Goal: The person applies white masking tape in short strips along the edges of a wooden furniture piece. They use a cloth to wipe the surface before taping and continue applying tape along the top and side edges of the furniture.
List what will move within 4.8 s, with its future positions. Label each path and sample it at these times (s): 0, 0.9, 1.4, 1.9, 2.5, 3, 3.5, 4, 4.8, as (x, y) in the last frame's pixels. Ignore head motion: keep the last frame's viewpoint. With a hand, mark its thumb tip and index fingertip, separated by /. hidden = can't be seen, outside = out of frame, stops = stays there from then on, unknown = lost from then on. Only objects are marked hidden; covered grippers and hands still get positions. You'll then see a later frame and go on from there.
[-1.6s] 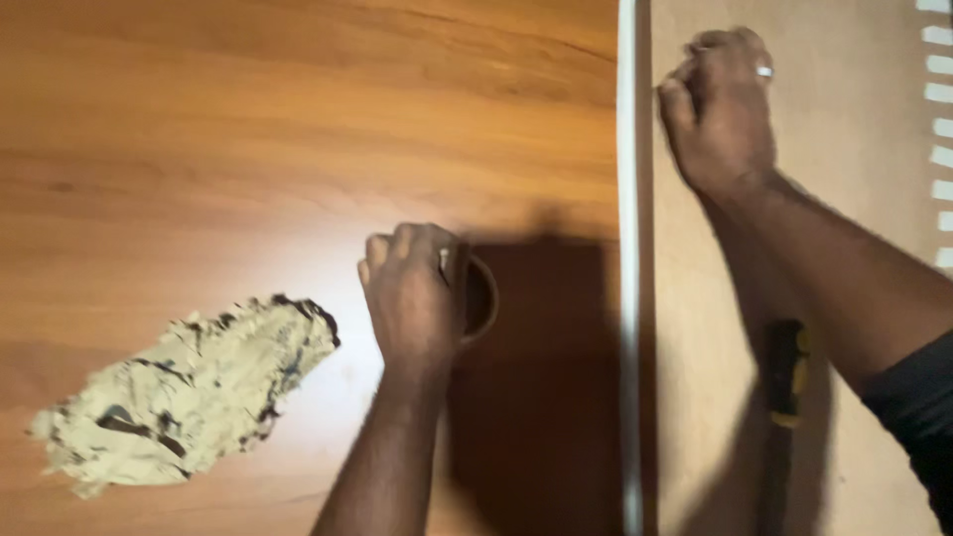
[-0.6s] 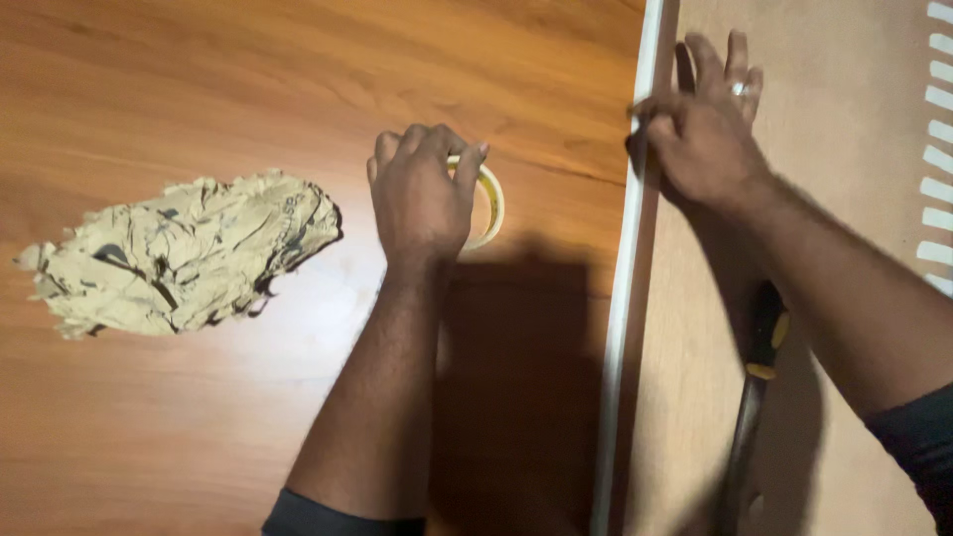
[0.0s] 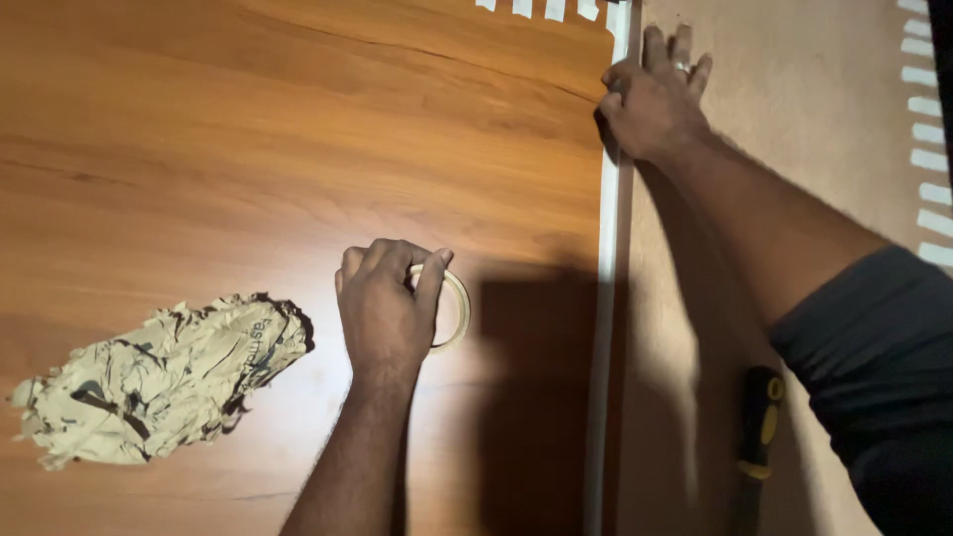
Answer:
roll of masking tape: (435, 307) (462, 326) (579, 473) (598, 462) (579, 417) (590, 437) (583, 408) (588, 334) (595, 224)
left hand: (448, 256)/(428, 270) (491, 290)/(450, 266) (589, 474)/(584, 430) (622, 467)/(605, 448) (606, 415)/(593, 406) (606, 411)/(589, 393) (597, 379)/(575, 336) unknown
right hand: (612, 102)/(608, 80) (677, 404)/(675, 364) unknown

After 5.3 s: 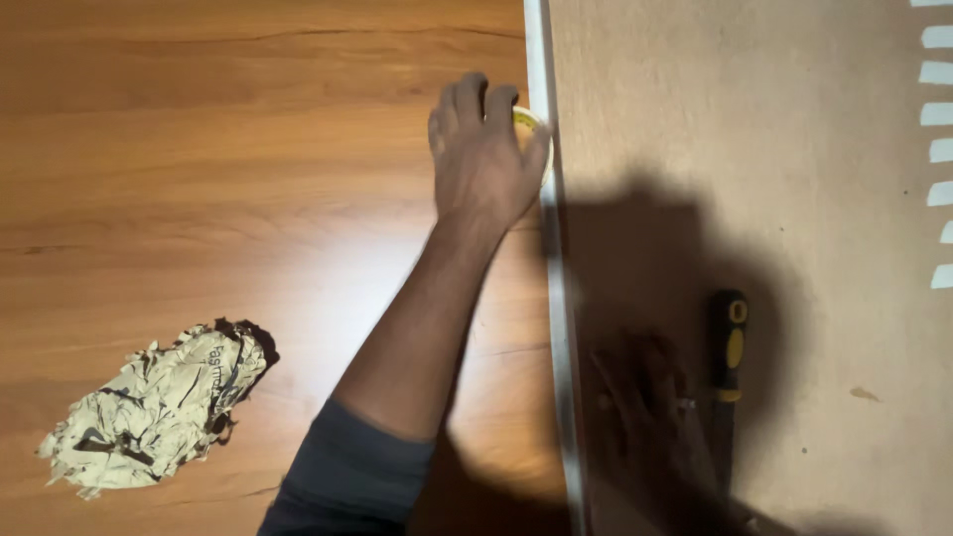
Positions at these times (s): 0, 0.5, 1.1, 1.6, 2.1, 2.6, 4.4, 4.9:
roll of masking tape: (518, 144) (523, 155) (523, 58) outside outside outside (552, 153) hidden
left hand: (550, 141)/(508, 93) (559, 200)/(525, 104) (527, 76)/outside (542, 32)/outside outside (519, 5)/outside (559, 189)/(551, 136) (583, 422)/(573, 352)
right hand: (606, 400)/(600, 350) (597, 299)/(602, 243) (581, 201)/(595, 136) (593, 182)/(614, 112) (602, 176)/(628, 106) (598, 170)/(615, 101) (627, 124)/(625, 129) (610, 98)/(621, 105)

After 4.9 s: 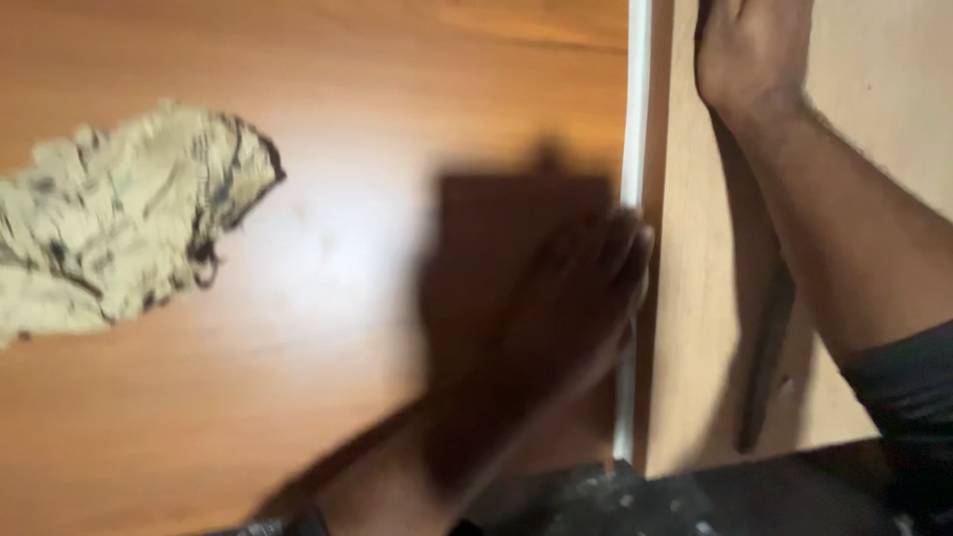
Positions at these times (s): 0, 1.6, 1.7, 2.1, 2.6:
left hand: (633, 319)/(648, 242) (432, 164)/(378, 153) (436, 159)/(381, 155) (439, 159)/(381, 156) (436, 177)/(392, 149)
right hand: outside (677, 261)/(654, 232) (638, 337)/(627, 301) (655, 364)/(635, 323) (653, 346)/(622, 306)

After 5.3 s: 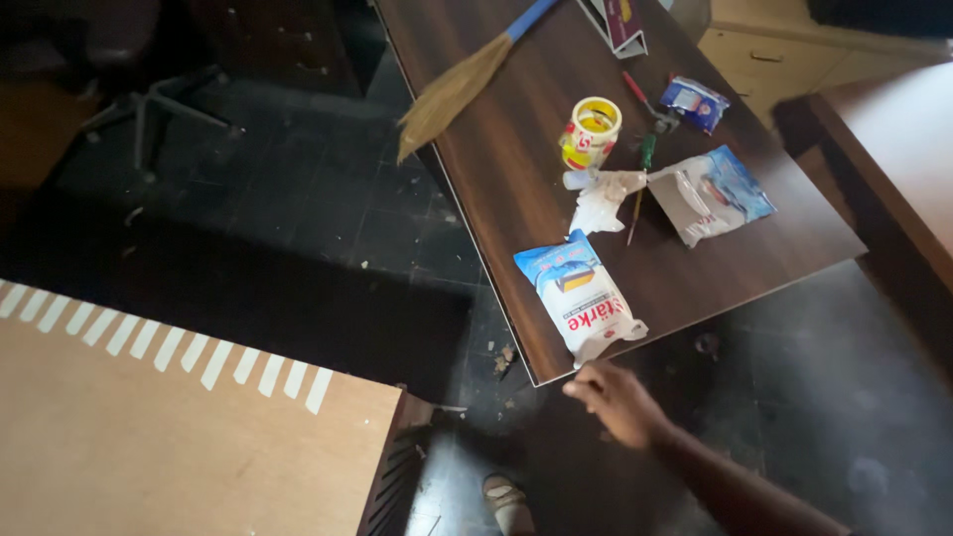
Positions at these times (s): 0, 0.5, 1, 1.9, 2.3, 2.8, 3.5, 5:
right hand: (567, 385)/(582, 394) outside/(392, 533) outside outside outside outside outside outside

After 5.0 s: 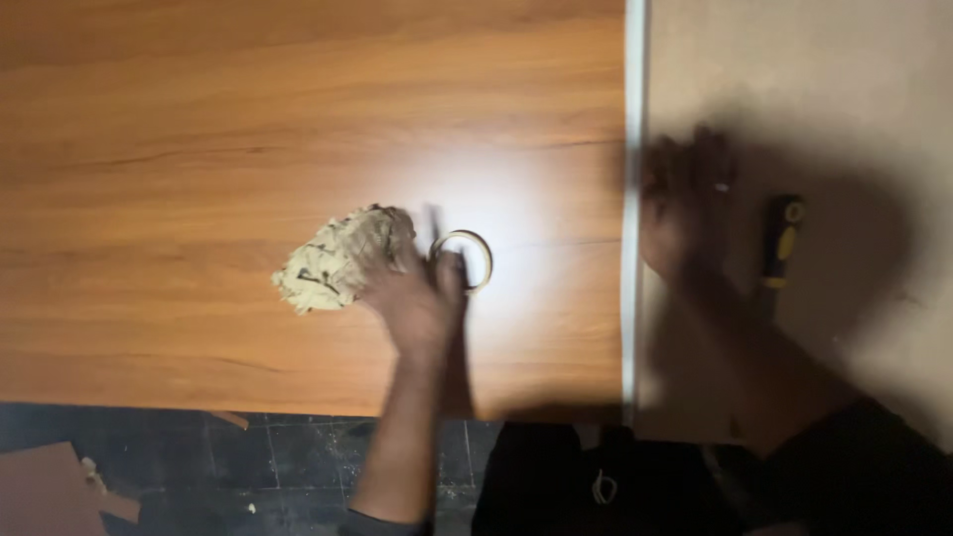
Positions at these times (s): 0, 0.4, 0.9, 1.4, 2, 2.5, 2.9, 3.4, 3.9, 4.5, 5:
crumpled beige cloth: (340, 259) (330, 308) outside outside outside outside outside outside outside outside outside
left hand: (466, 260)/(418, 221) (346, 319)/(293, 288) outside outside outside outside outside outside outside outside outside
right hand: (651, 183)/(662, 145) (564, 259)/(572, 242) (477, 369)/(461, 409) (239, 425)/(231, 477) (22, 450)/(20, 493) outside outside outside outside outside outside

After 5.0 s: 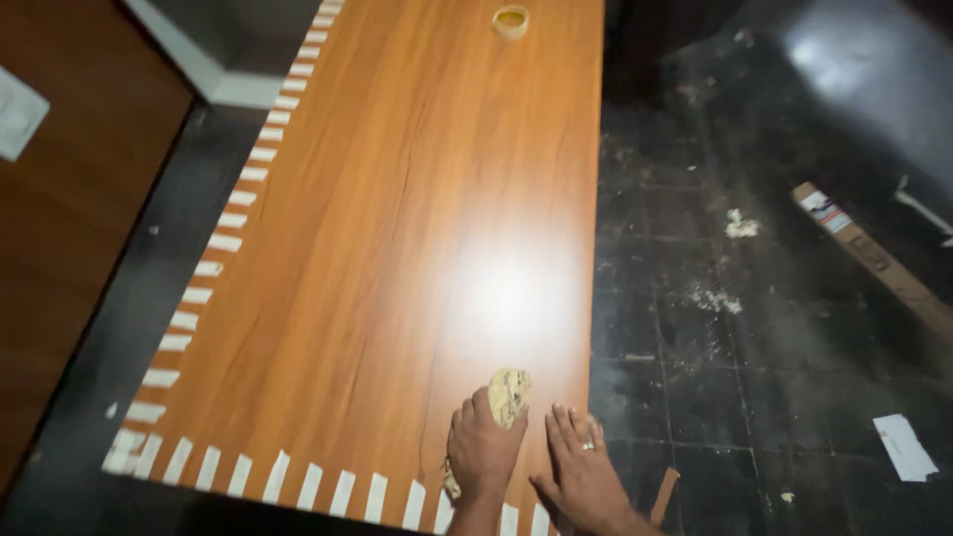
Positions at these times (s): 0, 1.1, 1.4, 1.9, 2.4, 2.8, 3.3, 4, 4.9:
crumpled beige cloth: (499, 409) hidden hidden hidden hidden (513, 351) (495, 357) (492, 336) (542, 294)
right hand: (537, 474)/(555, 415) (522, 355)/(576, 304) (529, 288)/(583, 221) (522, 258)/(584, 213) (528, 247)/(573, 217) (562, 319)/(563, 318) (550, 339)/(550, 330) (558, 310)/(545, 311) (626, 201)/(608, 221)

